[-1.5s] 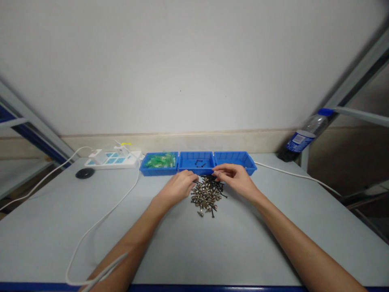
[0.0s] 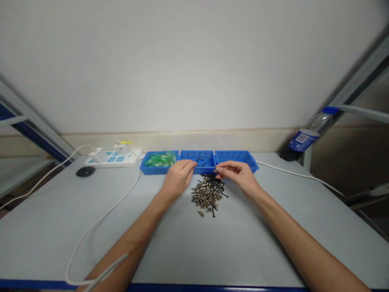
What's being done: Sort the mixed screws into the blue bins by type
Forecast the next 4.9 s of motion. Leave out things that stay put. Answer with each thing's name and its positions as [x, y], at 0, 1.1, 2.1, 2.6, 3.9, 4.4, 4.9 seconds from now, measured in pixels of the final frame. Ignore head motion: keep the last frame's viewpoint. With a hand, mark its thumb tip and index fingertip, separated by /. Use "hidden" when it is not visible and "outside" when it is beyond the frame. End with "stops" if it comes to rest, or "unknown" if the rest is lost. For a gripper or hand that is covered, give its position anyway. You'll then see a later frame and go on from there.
black screw: hidden [204, 173] [196, 164] hidden hidden hidden hidden
left hand: [193, 169]/[199, 167] [200, 177]/[208, 175] [195, 168]/[198, 167] [197, 183]/[204, 188] [208, 179]/[201, 168] stops
right hand: [216, 169]/[215, 168] [215, 170]/[214, 168] [213, 175]/[213, 174] [215, 173]/[214, 173] [210, 181]/[209, 176] stops

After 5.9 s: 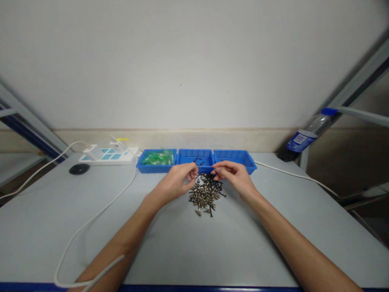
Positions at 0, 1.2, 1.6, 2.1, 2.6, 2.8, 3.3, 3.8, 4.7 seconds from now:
black screw: hidden hidden hidden [228, 161] [209, 164] [210, 154] hidden hidden hidden
silver screw: hidden hidden hidden hidden hidden hidden hidden [205, 174] [216, 166]
right hand: [215, 169]/[212, 167] [230, 158]/[230, 151] [233, 155]/[231, 153] [231, 162]/[228, 161] [209, 164]/[210, 162] [209, 154]/[211, 153] [214, 167]/[213, 167] [208, 176]/[206, 171] [218, 164]/[218, 161]

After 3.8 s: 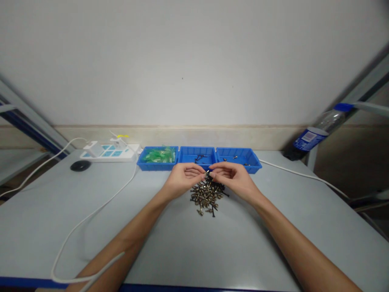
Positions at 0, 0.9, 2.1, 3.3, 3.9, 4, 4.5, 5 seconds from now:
silver screw: [207, 173] [219, 165] hidden hidden hidden hidden hidden hidden
black screw: hidden hidden hidden hidden [205, 174] [205, 174] [197, 163] hidden
left hand: [207, 176]/[205, 174] [199, 178]/[209, 174] [209, 176]/[203, 171] [197, 178]/[200, 180] [204, 174]/[202, 160] [205, 174]/[202, 159] [194, 168]/[197, 168] [198, 181]/[198, 185]
right hand: [210, 175]/[209, 170] [221, 162]/[221, 159] [209, 180]/[208, 173] [227, 157]/[227, 153] [210, 178]/[207, 171] [209, 178]/[207, 173] [214, 171]/[213, 167] [215, 167]/[214, 165]

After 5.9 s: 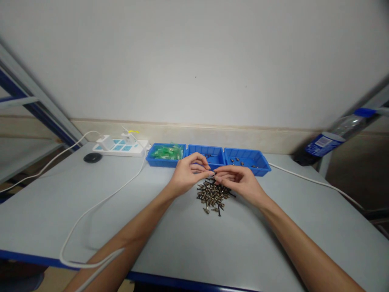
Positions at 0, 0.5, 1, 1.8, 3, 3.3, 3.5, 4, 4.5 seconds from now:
black screw: [214, 173] [205, 161] hidden hidden hidden hidden hidden hidden hidden
black screw: hidden hidden hidden hidden hidden hidden hidden [242, 185] [229, 176]
left hand: [215, 174]/[207, 165] [201, 165]/[207, 164] [203, 178]/[205, 182] [210, 168]/[209, 168] [214, 178]/[218, 178] [220, 180]/[225, 175] [224, 181]/[226, 179] [209, 163]/[208, 154] [215, 171]/[219, 170]
right hand: [216, 180]/[213, 173] [222, 171]/[220, 167] [225, 167]/[222, 166] [220, 176]/[217, 171] [235, 187]/[229, 184] [232, 185]/[230, 181] [232, 185]/[229, 181] [244, 187]/[241, 185] [233, 180]/[228, 178]

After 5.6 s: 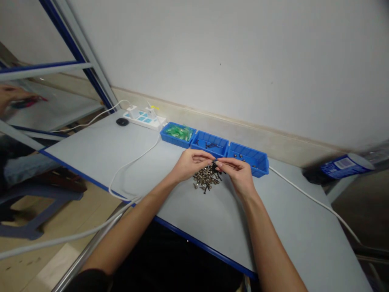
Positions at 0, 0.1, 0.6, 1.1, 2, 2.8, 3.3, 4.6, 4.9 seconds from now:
black screw: [215, 161] [216, 163] [205, 136] hidden hidden hidden hidden hidden hidden
black screw: hidden hidden hidden hidden [226, 168] [207, 145] hidden hidden hidden
black screw: hidden hidden hidden hidden hidden hidden [222, 167] [215, 159] [209, 150]
left hand: [214, 162]/[216, 160] [214, 163]/[216, 161] [204, 142]/[207, 137] [208, 156]/[214, 157] [208, 158]/[213, 160] [207, 148]/[207, 144] [208, 153]/[211, 153] [215, 162]/[213, 158] [209, 151]/[208, 149]
right hand: [217, 164]/[218, 160] [218, 164]/[219, 161] [224, 162]/[223, 161] [226, 172]/[221, 167] [228, 173]/[226, 169] [223, 169]/[220, 167] [225, 171]/[219, 168] [215, 158]/[220, 153] [220, 160]/[221, 158]

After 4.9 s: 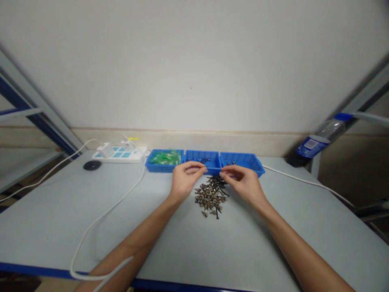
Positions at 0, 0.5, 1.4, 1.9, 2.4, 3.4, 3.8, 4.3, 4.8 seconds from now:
black screw: hidden hidden hidden [232, 193] [225, 182] [202, 163] hidden hidden hidden
black screw: hidden hidden hidden hidden hidden hidden [226, 185] [222, 180] [211, 172]
left hand: [207, 169]/[204, 167] [204, 169]/[206, 167] [209, 177]/[214, 176] [210, 178]/[216, 178] [212, 179]/[217, 177] [203, 167]/[202, 162] [210, 173]/[210, 171] [218, 182]/[220, 177] [213, 174]/[209, 171]
right hand: [220, 175]/[220, 172] [228, 184]/[223, 185] [233, 190]/[223, 188] [239, 199]/[232, 196] [226, 187]/[225, 182] [230, 192]/[225, 190] [232, 190]/[226, 189] [229, 186]/[224, 182] [226, 185]/[225, 182]

